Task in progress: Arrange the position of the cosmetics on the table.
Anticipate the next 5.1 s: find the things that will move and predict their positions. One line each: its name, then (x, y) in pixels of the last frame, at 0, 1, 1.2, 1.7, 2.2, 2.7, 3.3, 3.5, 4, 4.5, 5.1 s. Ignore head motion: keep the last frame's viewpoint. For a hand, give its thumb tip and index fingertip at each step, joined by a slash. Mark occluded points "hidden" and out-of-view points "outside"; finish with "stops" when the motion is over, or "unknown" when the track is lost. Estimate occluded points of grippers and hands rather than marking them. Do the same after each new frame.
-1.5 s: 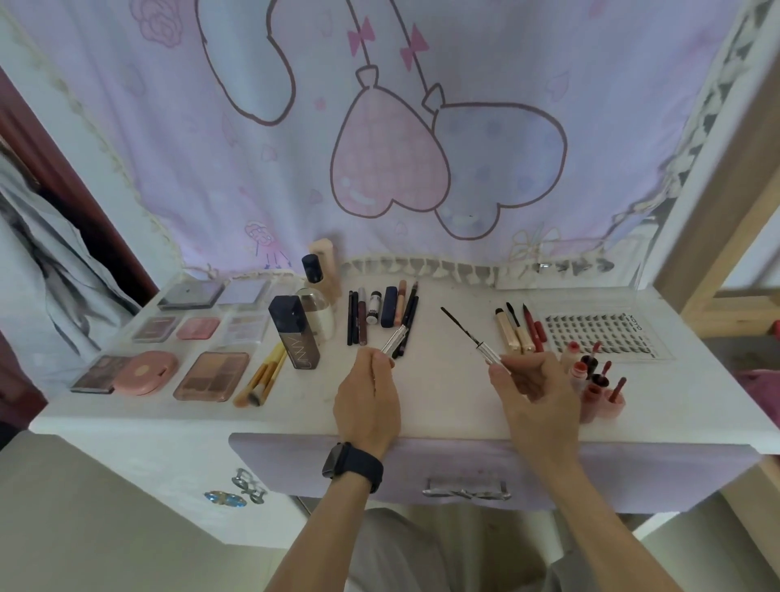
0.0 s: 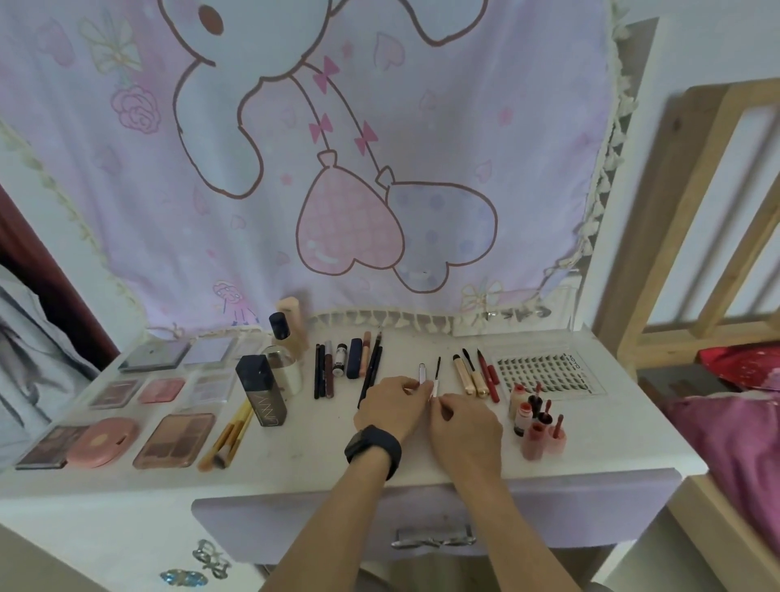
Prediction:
silver mascara tube: (422, 376) (439, 379) (439, 380) (445, 377) stops
mascara wand with silver handle: (436, 381) (449, 376) (453, 374) stops
slim black eyeliner pen: (374, 366) (374, 366) (374, 366) (374, 366) (374, 366) (374, 366) (374, 366) (374, 366) (392, 374) (404, 418) (392, 428)
left hand: (430, 378)/(420, 381) (444, 390)/(443, 379) (443, 390)/(439, 379) (445, 387)/(446, 377) (447, 386)/(447, 374) (438, 394)/(438, 375) (376, 389)/(362, 379) (378, 386)/(360, 374) (371, 385)/(366, 390) (370, 410)/(378, 418) (375, 400)/(353, 448)
right hand: (438, 395)/(435, 419) (451, 397)/(448, 384) (451, 396)/(446, 387) (454, 397)/(446, 380) (453, 395)/(442, 385) (452, 396)/(449, 380) (431, 445)/(436, 425) (429, 442)/(434, 421) (427, 439)/(433, 418) (443, 396)/(438, 418) (427, 403)/(447, 444)

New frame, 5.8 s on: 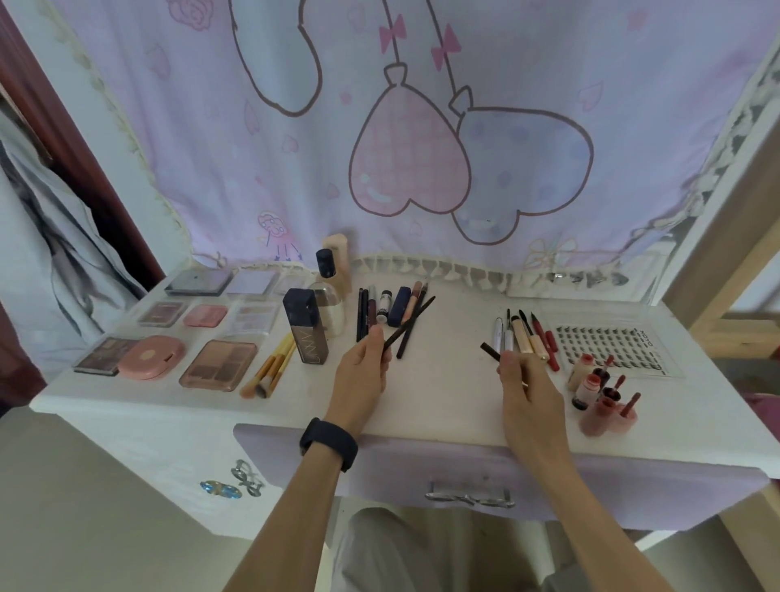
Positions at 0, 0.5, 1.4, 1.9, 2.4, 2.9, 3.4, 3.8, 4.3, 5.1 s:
slim black eyeliner pen: (407, 325) (422, 341) (466, 364) (478, 352) (471, 334) (479, 327) stops
short black eyeliner cap: (491, 352) (495, 347) (472, 361) (482, 359) (478, 349) (485, 341) stops
long black makeup pencil: (412, 321) (412, 321) (412, 321) (412, 321) (412, 321) (412, 321) (412, 321) (412, 321) (423, 323) (437, 354)
left hand: (378, 326)/(390, 360) (409, 349)/(413, 340) (466, 383)/(467, 362) (476, 376)/(471, 353) (482, 358)/(477, 346) (490, 350)/(485, 338) (481, 348)/(479, 334) (410, 337)/(389, 321) (392, 335)/(384, 332) (389, 358)/(393, 351)
right hand: (510, 354)/(498, 378) (502, 364)/(505, 353) (480, 371)/(474, 365) (490, 373)/(485, 362) (501, 393)/(495, 381) (484, 401)/(490, 380) (484, 402)/(488, 382) (485, 400)/(487, 382) (486, 397)/(486, 383) (518, 346)/(511, 351)

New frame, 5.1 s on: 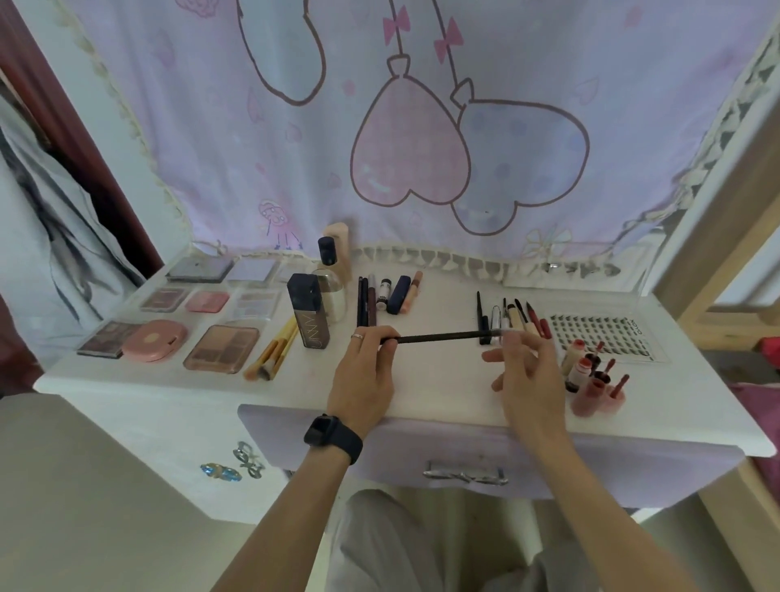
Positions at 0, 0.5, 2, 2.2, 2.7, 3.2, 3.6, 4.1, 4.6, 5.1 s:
long black makeup pencil: (436, 337) (386, 361) (453, 349) (451, 342) (453, 322) (459, 312) (457, 309) (456, 309) (459, 308) (464, 308)
clear pencil cap: hidden hidden (643, 341) (547, 351) (501, 349) (488, 351) (480, 334) (469, 330) stops
left hand: (389, 341)/(393, 335) (424, 358)/(416, 350) (472, 327)/(486, 324) (472, 324)/(463, 313) (465, 305)/(450, 296) (469, 291)/(453, 290) (454, 334)/(453, 313) (461, 338)/(453, 316) (466, 337)/(464, 315) (468, 338)/(463, 318)
right hand: (514, 330)/(507, 335) (460, 344)/(452, 357) (663, 327)/(652, 372) (561, 353)/(556, 359) (501, 353)/(497, 355) (497, 354)/(493, 357) (494, 339)/(490, 330) (475, 323)/(474, 313) (492, 386)/(491, 378) (487, 390)/(492, 373)

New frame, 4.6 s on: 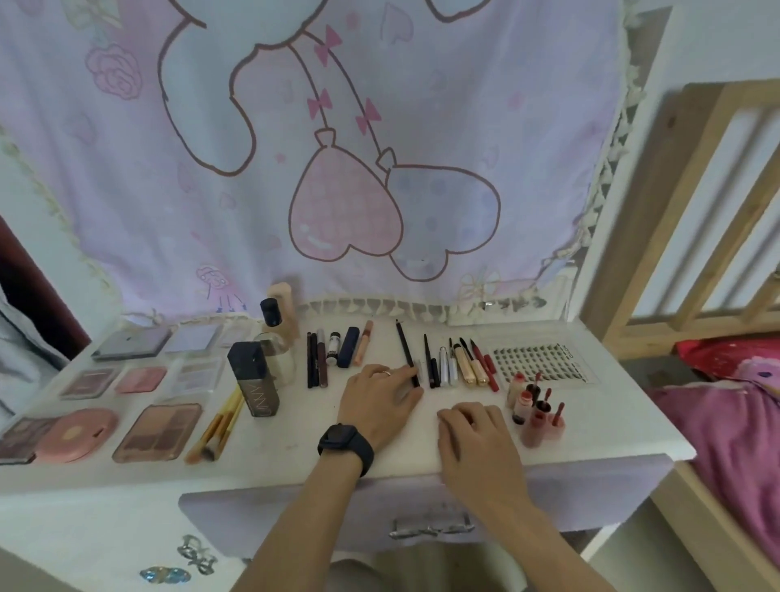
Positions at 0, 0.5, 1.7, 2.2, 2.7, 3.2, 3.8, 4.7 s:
peach lip gloss tube: (362, 347) (362, 347) (376, 342) (397, 402) (394, 433) (391, 424) stops
left hand: (417, 383)/(413, 361) (419, 384)/(412, 363) (364, 353)/(367, 355) (375, 404)/(379, 398) (381, 415)/(370, 450) (375, 401)/(365, 448) stops
right hand: (447, 430)/(445, 422) (443, 434)/(445, 415) (440, 435)/(442, 414) (436, 380)/(432, 413) (423, 407)/(402, 431) (422, 413)/(428, 441) (429, 400)/(418, 422) (428, 400)/(421, 414)

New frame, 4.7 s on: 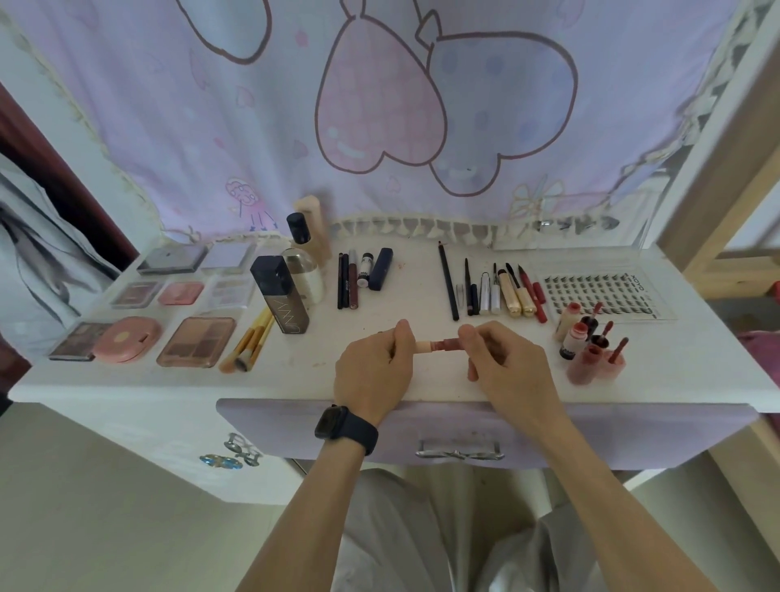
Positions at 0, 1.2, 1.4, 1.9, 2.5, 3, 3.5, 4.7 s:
peach lip gloss tube: (420, 347) (407, 331) (384, 321) (391, 306) (485, 348) (504, 357) (512, 361) (531, 359)
lip gloss wand with pinkish-brown handle: (461, 344) (476, 327) (478, 321) (505, 356) (569, 384) (542, 376) (542, 369) (545, 367)
left hand: (402, 322)/(394, 367) (387, 310)/(402, 347) (356, 301)/(376, 348) (379, 319)/(387, 331) (491, 344)/(474, 362) (527, 360)/(494, 360) (510, 393)/(514, 356) (536, 388)/(532, 356)
right hand: (464, 326)/(455, 341) (491, 325)/(482, 318) (499, 323)/(488, 317) (522, 377)/(518, 351) (601, 409)/(607, 392) (540, 403)/(557, 390) (537, 406)/(552, 383) (558, 400)/(557, 382)

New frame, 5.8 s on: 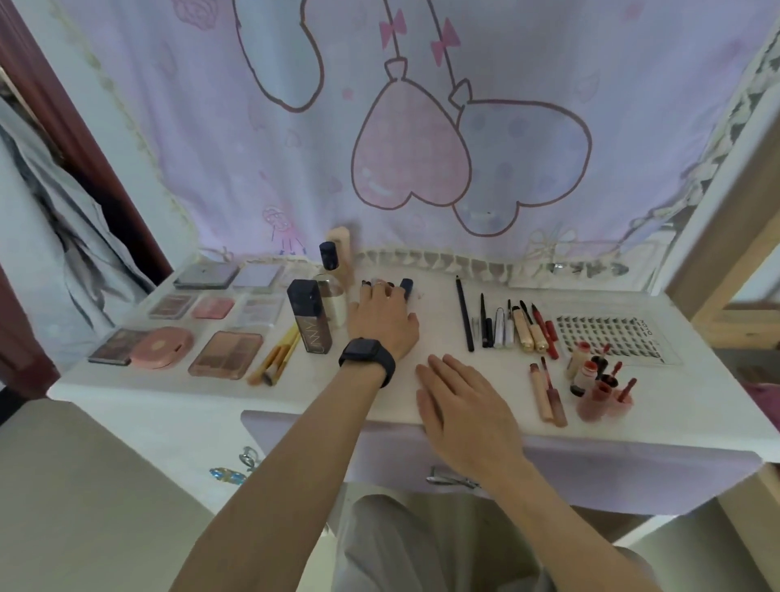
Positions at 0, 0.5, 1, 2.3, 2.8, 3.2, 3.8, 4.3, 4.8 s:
navy cosmetic stick with white tip: (405, 289) (417, 301) (418, 363) (405, 345) (399, 345) (468, 328) (665, 311) (645, 355) (641, 357)
navy cosmetic cap: hidden hidden hidden (458, 367) (457, 370) (558, 412) (742, 386) (659, 371) (655, 369)
left hand: (410, 309)/(397, 292) (405, 305)/(402, 292) (396, 339)/(412, 352) (379, 325)/(408, 353) (408, 326)/(406, 336) (475, 317)/(471, 317) (675, 325)/(646, 310) (650, 363)/(621, 343) (645, 367)/(624, 348)
right hand: (423, 391)/(422, 368) (424, 389)/(423, 366) (438, 359)/(441, 365) (450, 364)/(448, 369) (450, 356)/(451, 359) (566, 394)/(552, 393) (738, 391)/(746, 382) (656, 377)/(658, 357) (656, 375)/(654, 356)

